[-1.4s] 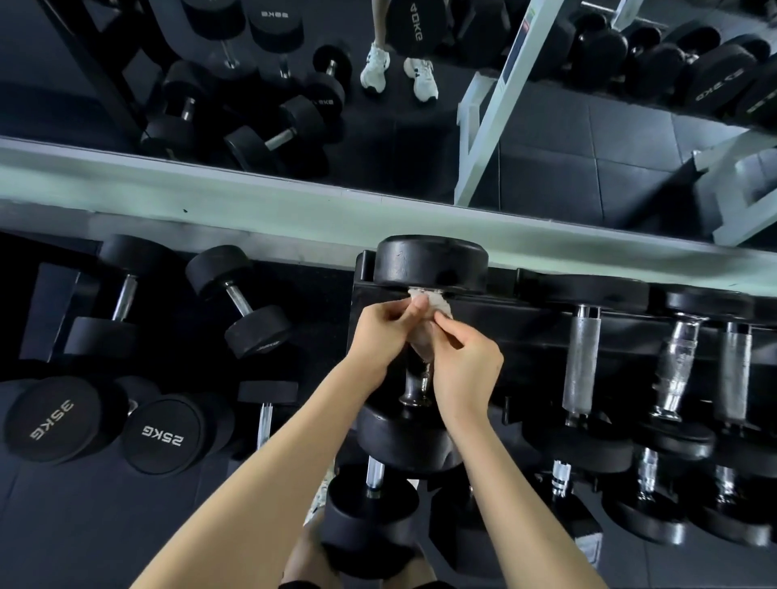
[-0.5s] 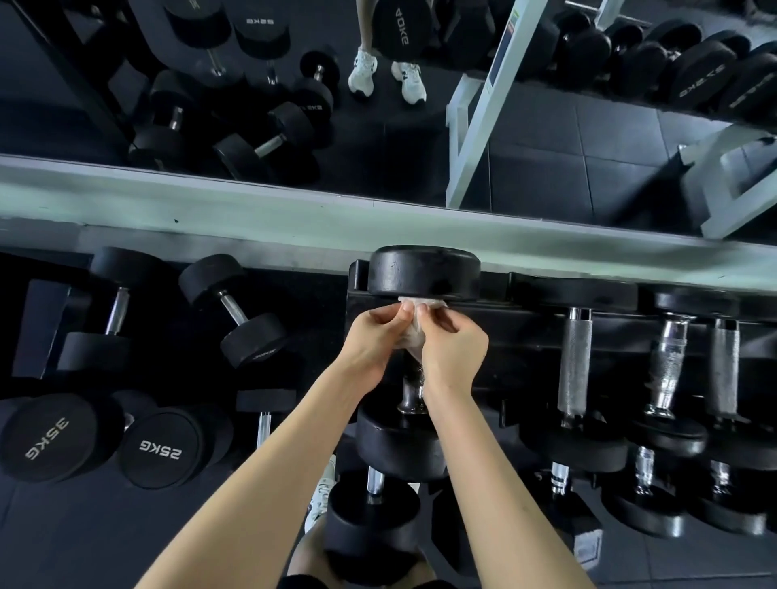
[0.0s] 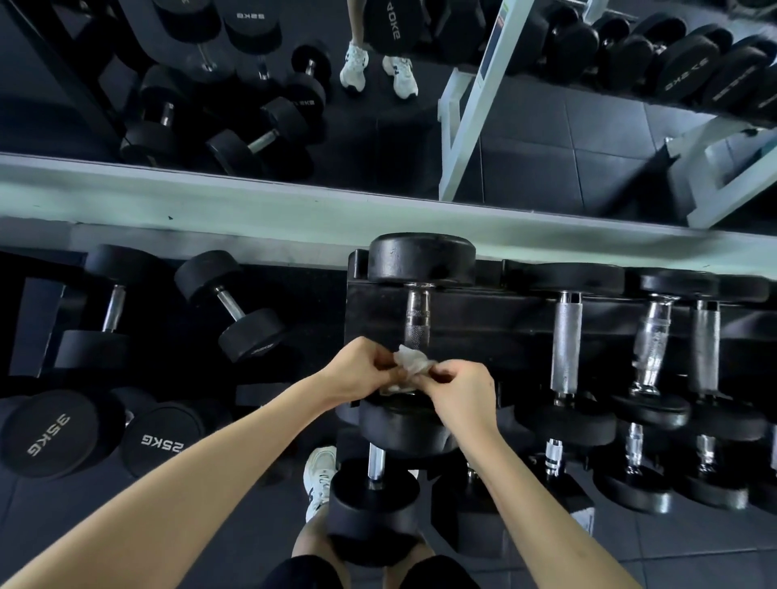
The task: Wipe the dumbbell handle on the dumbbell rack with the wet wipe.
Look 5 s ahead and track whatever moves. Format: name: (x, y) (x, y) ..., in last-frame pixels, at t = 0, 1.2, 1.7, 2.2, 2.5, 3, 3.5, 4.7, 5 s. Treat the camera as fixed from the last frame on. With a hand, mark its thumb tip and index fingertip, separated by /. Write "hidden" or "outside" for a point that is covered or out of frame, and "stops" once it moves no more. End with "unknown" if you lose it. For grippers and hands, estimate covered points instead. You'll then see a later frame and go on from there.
crumpled soiled wet wipe: (409, 367) (418, 344) (420, 310) (417, 315) (418, 307) (415, 375) (414, 374) (452, 375) (476, 503)
left hand: (410, 372)/(389, 386) (415, 335)/(406, 318) (414, 290)/(421, 300) (414, 295)/(421, 302) (416, 287)/(423, 292) (419, 367)/(407, 379) (419, 358)/(397, 375) (459, 407)/(468, 383) (460, 491)/(472, 460)
right hand: (410, 371)/(427, 393) (430, 345)/(425, 341) (425, 301)/(421, 309) (424, 310)/(423, 312) (422, 296)/(419, 296) (408, 374)/(438, 391) (406, 372)/(434, 389) (439, 400)/(440, 380) (478, 491)/(467, 486)

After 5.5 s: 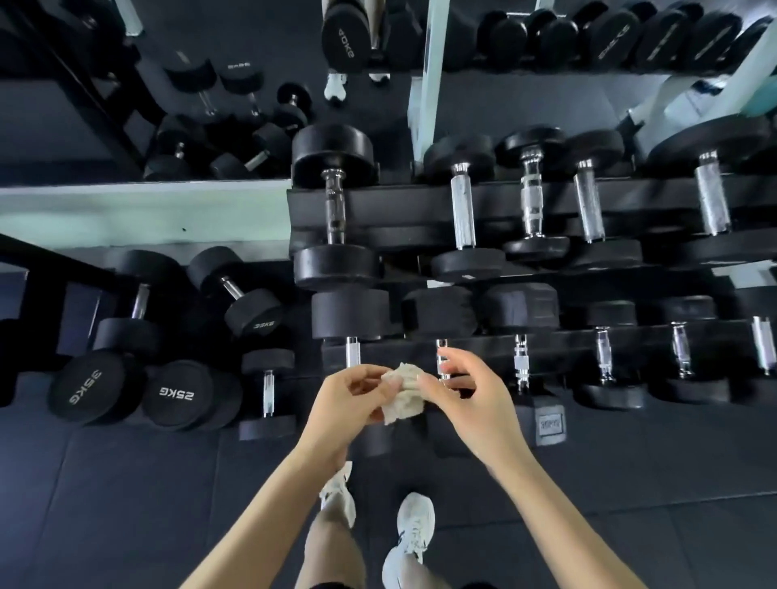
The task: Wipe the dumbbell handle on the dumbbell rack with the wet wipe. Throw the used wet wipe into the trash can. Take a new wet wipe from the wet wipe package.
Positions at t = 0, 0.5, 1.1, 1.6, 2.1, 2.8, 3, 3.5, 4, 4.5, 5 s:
crumpled soiled wet wipe: (403, 392) (458, 426) outside outside outside outside outside outside stops
left hand: (398, 381)/(400, 378) (481, 453)/(484, 438) outside outside outside outside outside outside outside outside outside
right hand: (419, 376)/(432, 350) (489, 453)/(490, 447) outside outside outside outside outside outside outside outside outside

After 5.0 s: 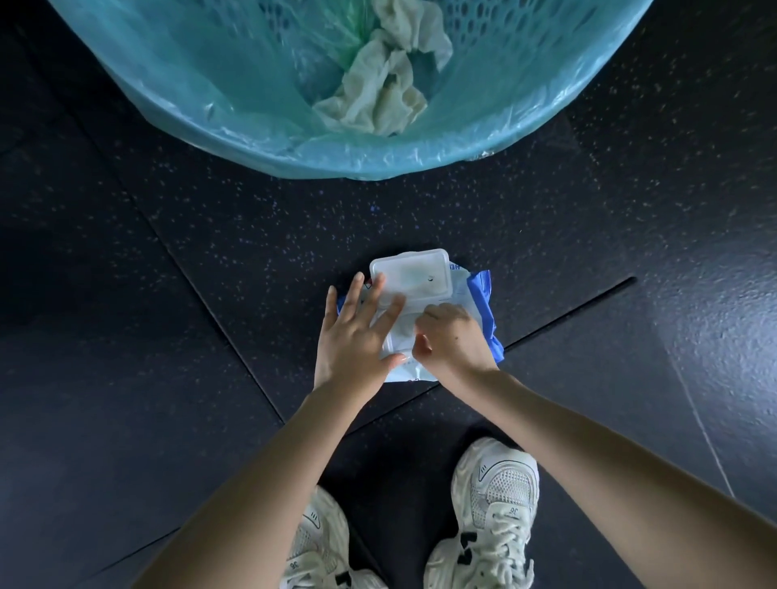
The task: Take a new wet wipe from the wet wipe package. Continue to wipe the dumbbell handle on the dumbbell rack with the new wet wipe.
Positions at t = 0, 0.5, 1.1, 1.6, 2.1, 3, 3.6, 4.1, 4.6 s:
clean white wet wipe: hidden (432, 340) (523, 371) (461, 396) (558, 347) (637, 297) (765, 549) hidden hidden
left hand: (396, 362)/(392, 300) (408, 343)/(401, 284) (391, 351)/(388, 287) (407, 352)/(406, 350) (389, 331)/(386, 325) (398, 414)/(404, 387) (482, 489)/(458, 344) unknown
right hand: (427, 353)/(426, 349) (456, 373)/(456, 379) (551, 418)/(555, 442) (535, 390)/(533, 403) (718, 308)/(731, 309) (734, 245)/(728, 252) unknown

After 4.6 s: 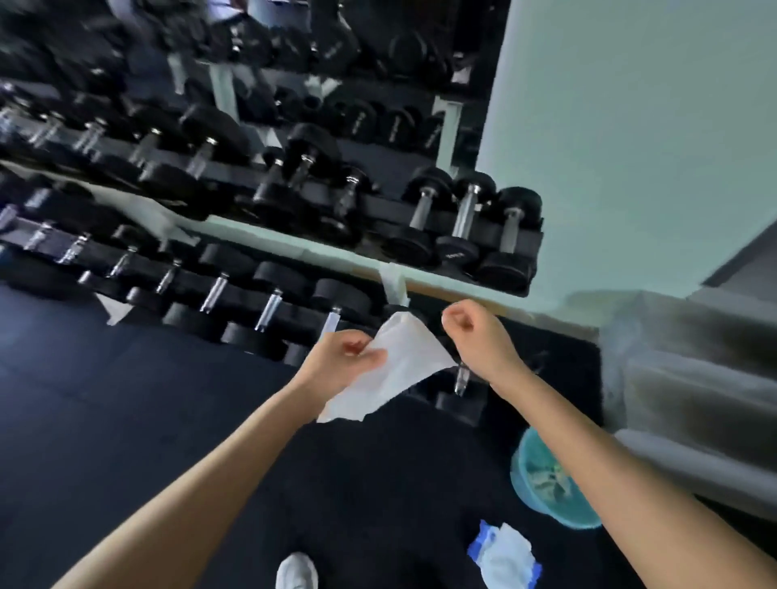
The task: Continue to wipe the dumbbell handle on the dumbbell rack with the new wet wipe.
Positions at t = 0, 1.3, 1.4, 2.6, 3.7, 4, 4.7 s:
clean white wet wipe: (391, 367) outside outside outside outside outside outside
left hand: (383, 357)/(360, 371) outside outside outside outside outside outside
right hand: (442, 313)/(440, 318) outside outside outside (7, 213)/(9, 217) (2, 223)/outside outside

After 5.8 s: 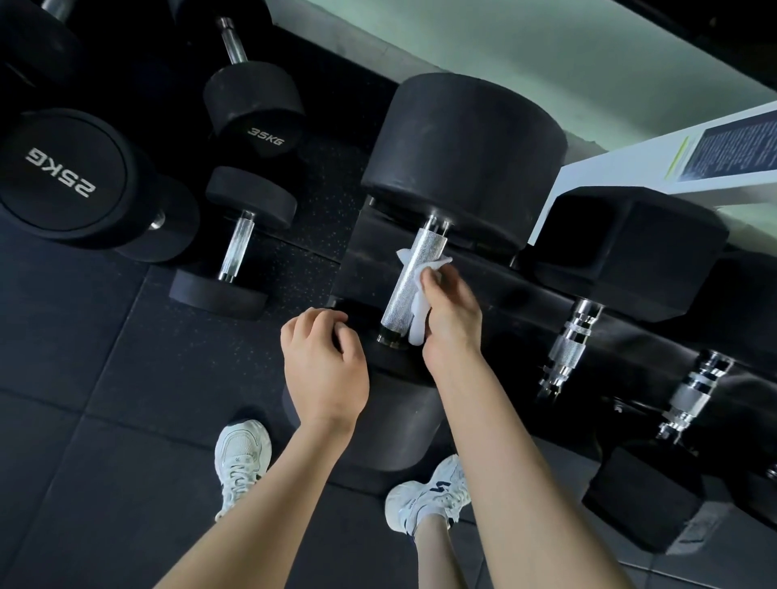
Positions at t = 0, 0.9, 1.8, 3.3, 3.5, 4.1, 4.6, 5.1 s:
clean white wet wipe: (421, 291) (433, 255) (436, 271) (394, 288) (411, 254) (414, 264) (418, 246) (391, 293)
left hand: (335, 328)/(346, 320) (333, 332)/(349, 326) (335, 331)/(351, 329) (401, 275)/(392, 293) (414, 237)/(412, 251) (429, 271)/(412, 279) (429, 256)/(407, 266) (423, 281)/(407, 288)
right hand: (415, 271)/(420, 264) (432, 255)/(449, 238) (435, 248)/(438, 241) (441, 299)/(430, 283) (441, 302)/(437, 292) (451, 307)/(439, 299) stops

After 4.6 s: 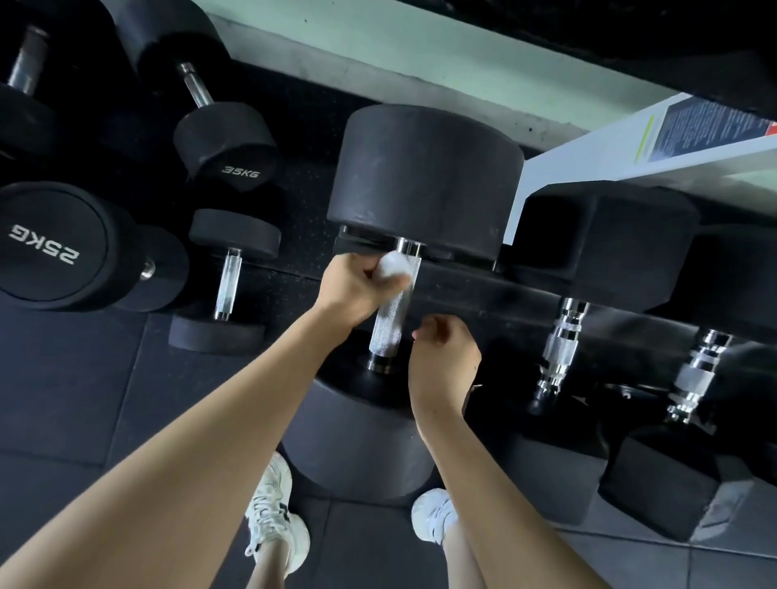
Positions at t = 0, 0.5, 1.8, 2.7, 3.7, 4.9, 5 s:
clean white wet wipe: (392, 270) (373, 318) (405, 331) (403, 321) (404, 341) (366, 327) (360, 323)
left hand: (405, 276)/(383, 292) (403, 302)/(389, 311) (370, 302)/(391, 321) (329, 329)/(339, 322) (327, 335)/(337, 322) (355, 342)/(350, 308) (366, 335)/(352, 287)
right hand: (434, 322)/(420, 321) (432, 324)/(420, 319) (411, 324)/(413, 312) (403, 298)/(413, 296) (390, 333)/(402, 330) (358, 325)/(364, 297) (358, 316)/(367, 305)

